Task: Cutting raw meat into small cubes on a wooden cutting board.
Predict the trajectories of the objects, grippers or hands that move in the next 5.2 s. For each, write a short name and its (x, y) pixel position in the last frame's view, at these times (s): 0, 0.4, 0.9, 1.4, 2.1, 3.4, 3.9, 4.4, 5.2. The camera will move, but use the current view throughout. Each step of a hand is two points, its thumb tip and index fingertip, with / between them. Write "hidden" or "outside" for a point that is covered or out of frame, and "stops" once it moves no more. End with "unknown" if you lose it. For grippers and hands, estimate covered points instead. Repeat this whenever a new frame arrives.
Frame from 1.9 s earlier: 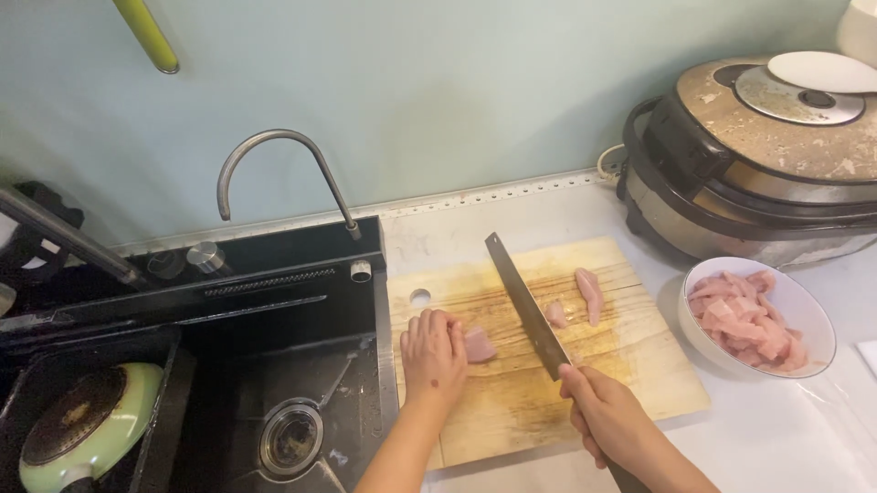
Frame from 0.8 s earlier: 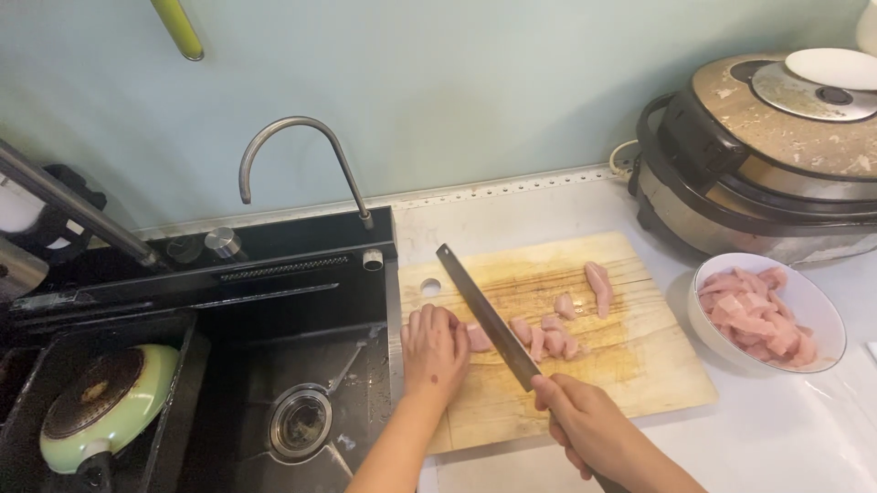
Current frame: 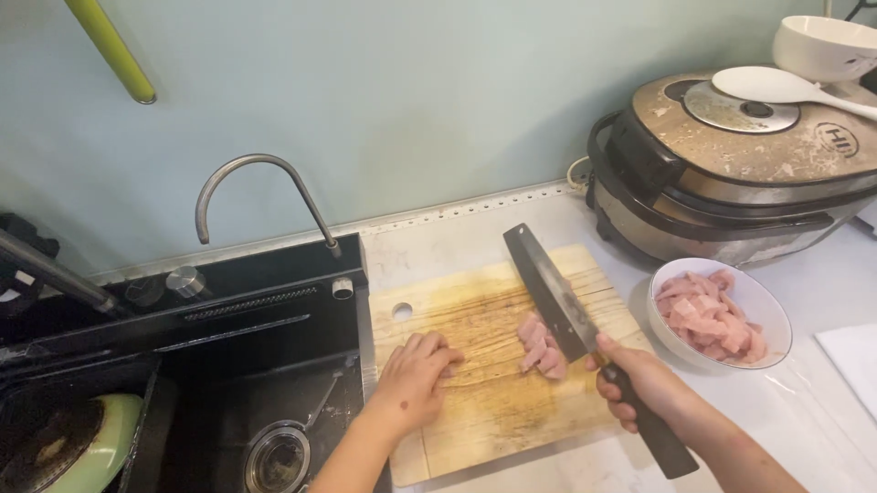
steel cleaver with black handle: (565, 312) (567, 341) (538, 408) (541, 398) (547, 406) (605, 358) (536, 417) (555, 363) (544, 404)
raw meat strip: (448, 364) (472, 356) (466, 362) (461, 368) hidden hidden hidden hidden hidden
raw meat strip: hidden hidden hidden hidden hidden (537, 348) (501, 357) (464, 366) (464, 366)
left hand: (439, 376)/(455, 358) (479, 364)/(472, 342) (431, 377)/(428, 356) (428, 381)/(430, 359) (432, 371)/(435, 348) (525, 373)/(525, 346) (445, 391)/(425, 348) (435, 399)/(422, 365) (433, 393)/(421, 364)
right hand: (601, 334)/(590, 369) (596, 416)/(605, 419) (595, 484)/(620, 490) outside/(624, 492) (595, 482)/outside (640, 431)/(651, 475) outside/(613, 492) (598, 451)/(617, 460) (591, 479)/outside

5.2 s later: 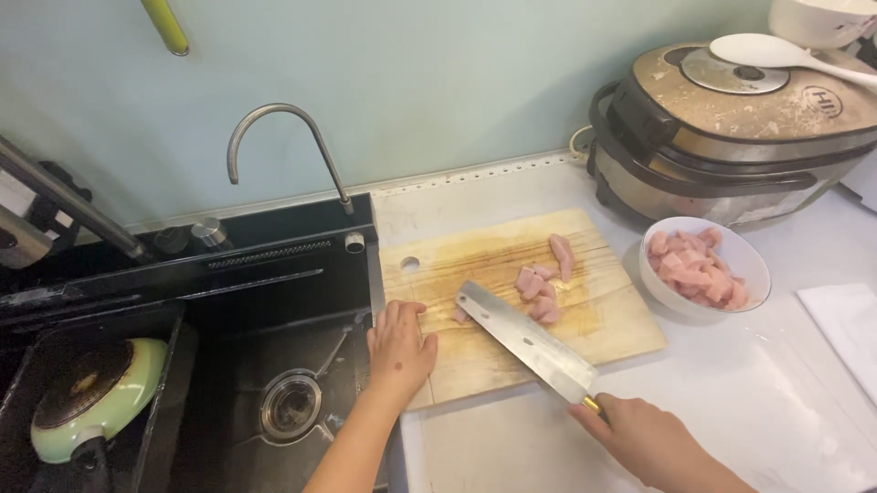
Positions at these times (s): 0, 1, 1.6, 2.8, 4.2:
steel cleaver with black handle: (537, 349) (575, 297) (606, 321) (538, 319) (533, 367)
raw meat strip: (463, 314) (490, 309) hidden hidden hidden
left hand: (435, 338)/(424, 311) (486, 318)/(485, 299) (574, 243)/(576, 230) (433, 342)/(426, 319) (422, 344)/(424, 323)
right hand: (577, 411)/(602, 429) (604, 354)/(614, 395) (628, 379)/(635, 416) (579, 404)/(597, 412) (580, 427)/(608, 444)

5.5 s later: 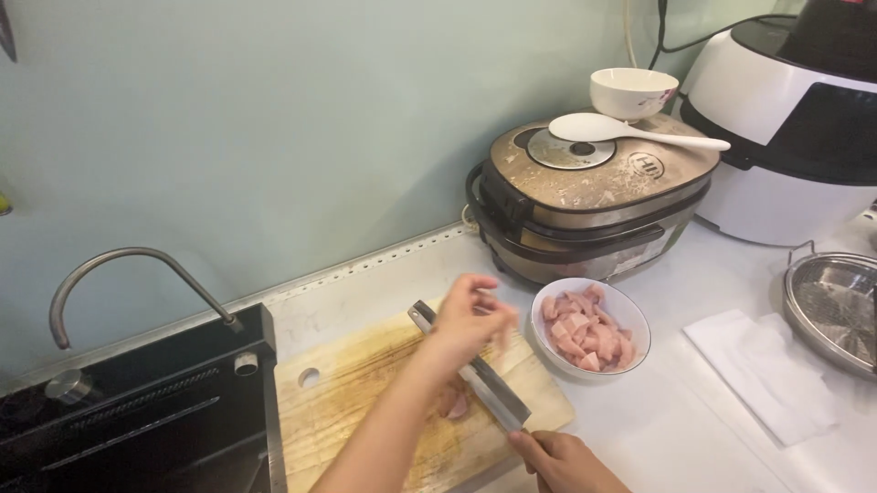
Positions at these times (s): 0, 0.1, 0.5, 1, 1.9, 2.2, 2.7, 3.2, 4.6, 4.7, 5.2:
steel cleaver with black handle: (484, 381) (492, 389) (522, 357) (512, 360) (478, 433) (476, 441) (471, 412) (470, 442) (522, 361) (519, 355) (509, 375)
raw meat strip: (499, 336) (563, 323) hidden hidden hidden hidden hidden hidden hidden hidden hidden
raw meat strip: hidden hidden (464, 394) (442, 392) (354, 464) (354, 464) (354, 464) (354, 464) hidden hidden hidden
raw meat strip: (441, 361) (441, 361) (441, 361) (441, 361) (441, 361) (441, 361) (441, 361) (441, 361) (446, 358) (451, 355) (415, 389)
left hand: (512, 313)/(494, 284) (556, 309)/(539, 279) (431, 369)/(429, 351) (449, 401)/(442, 368) (369, 452)/(354, 419) (368, 452)/(354, 419) (353, 456)/(350, 422) (368, 445)/(363, 413) (435, 369)/(430, 343) (423, 376)/(416, 345) (417, 384)/(408, 351)
right hand: (516, 434)/(532, 471) (519, 436)/(537, 473) (560, 417)/(573, 456) (550, 420)/(570, 465) outside outside outside outside (565, 426)/(584, 461) (566, 423)/(586, 458) (557, 448)/(580, 481)

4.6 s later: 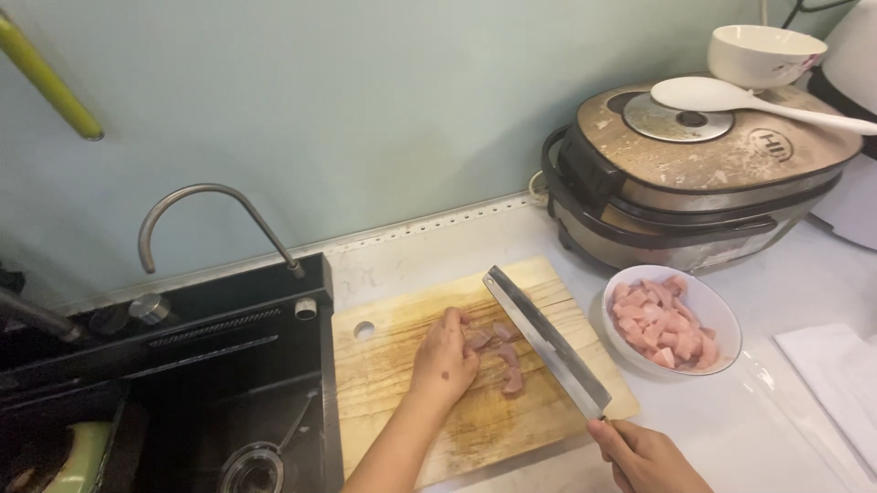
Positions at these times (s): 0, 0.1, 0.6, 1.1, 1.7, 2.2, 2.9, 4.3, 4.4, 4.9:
steel cleaver with black handle: (556, 351) (555, 344) (543, 364) (509, 377) (506, 411) (521, 417) (508, 426) (591, 349) (587, 351) (554, 346)
raw meat strip: (478, 338) (484, 336) (445, 367) (423, 395) (423, 395) (423, 395) (423, 395) hidden hidden hidden
raw meat strip: (514, 382) (514, 382) (514, 382) (514, 382) (514, 382) (514, 382) (514, 382) (514, 382) (506, 377) (444, 374)
left hand: (466, 348)/(463, 321) (453, 353)/(449, 322) (447, 360)/(440, 326) (405, 414)/(386, 380) (394, 408)/(385, 382) (394, 410)/(385, 383) (392, 409)/(383, 383) (522, 323)/(516, 307) (516, 377)/(504, 348) (432, 387)/(428, 350)
right hand: (596, 424)/(612, 462) (599, 421)/(615, 460) (587, 446)/(607, 483) (555, 463)/(586, 491) (555, 486)/outside (564, 492)/outside outside (623, 419)/(635, 464) (621, 418)/(636, 464) (597, 428)/(629, 468)

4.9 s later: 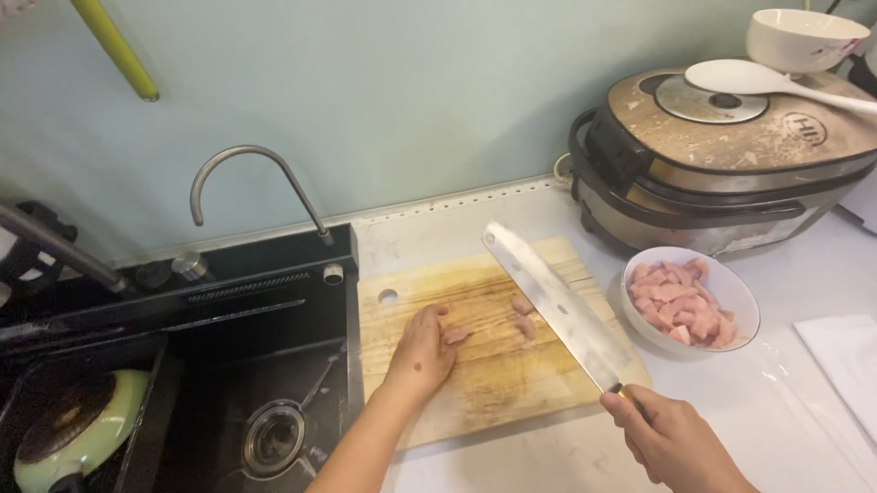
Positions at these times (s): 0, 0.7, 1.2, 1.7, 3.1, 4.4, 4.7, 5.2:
steel cleaver with black handle: (566, 314) (533, 352) (536, 383) (546, 340) (596, 325) (536, 369) (529, 374) (542, 332)
left hand: (444, 346)/(442, 311) (422, 363)/(414, 342) (420, 364)/(414, 342) (416, 365)/(410, 341) (641, 246)/(634, 212) (425, 358)/(414, 328) (423, 360)/(414, 330) (415, 354)/(412, 321)
right hand: (603, 392)/(631, 432) (577, 425)/(608, 454) (577, 446)/(605, 472) (580, 425)/(603, 443) (616, 374)/(627, 419) (573, 432)/(601, 467) (569, 438)/(596, 455) (572, 412)/(599, 436)

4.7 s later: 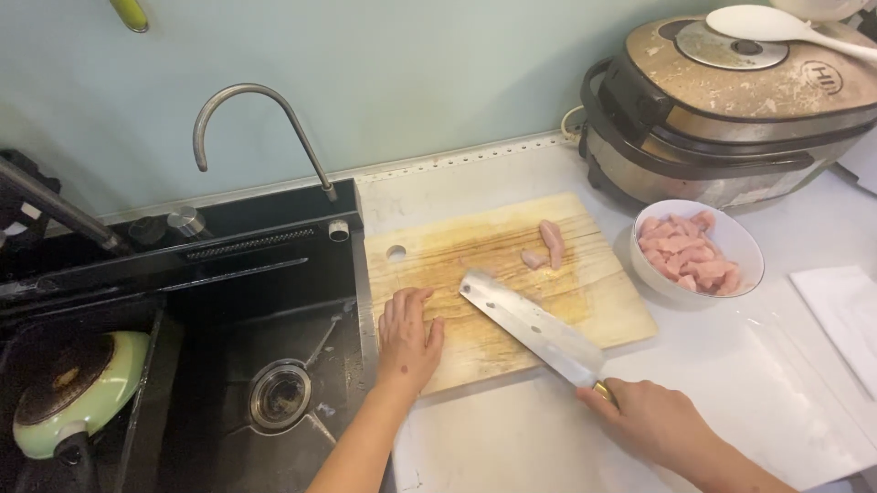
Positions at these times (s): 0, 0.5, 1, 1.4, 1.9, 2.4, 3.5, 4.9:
steel cleaver with black handle: (543, 336) (557, 293) (565, 263) (586, 283) (612, 279) (595, 272) (573, 330) (587, 298)
raw meat strip: (535, 281) (535, 281) (494, 274) hidden hidden hidden hidden hidden
small raw meat piece: (532, 259) (532, 259) (532, 259) (535, 259) (540, 260) (538, 267) hidden (498, 275)
left hand: (439, 322)/(429, 292) (430, 315)/(428, 283) (487, 291)/(493, 261) (623, 245)/(610, 208) (532, 266)/(539, 239) (528, 280)/(532, 249) (450, 317)/(442, 290) (454, 280)/(449, 263)
right hand: (584, 394)/(608, 411) (588, 369)/(612, 392) (592, 313)/(608, 357) (599, 322)/(610, 365) (636, 340)/(647, 380) (627, 333)/(648, 379) (616, 395)/(634, 424) (622, 384)/(649, 393)

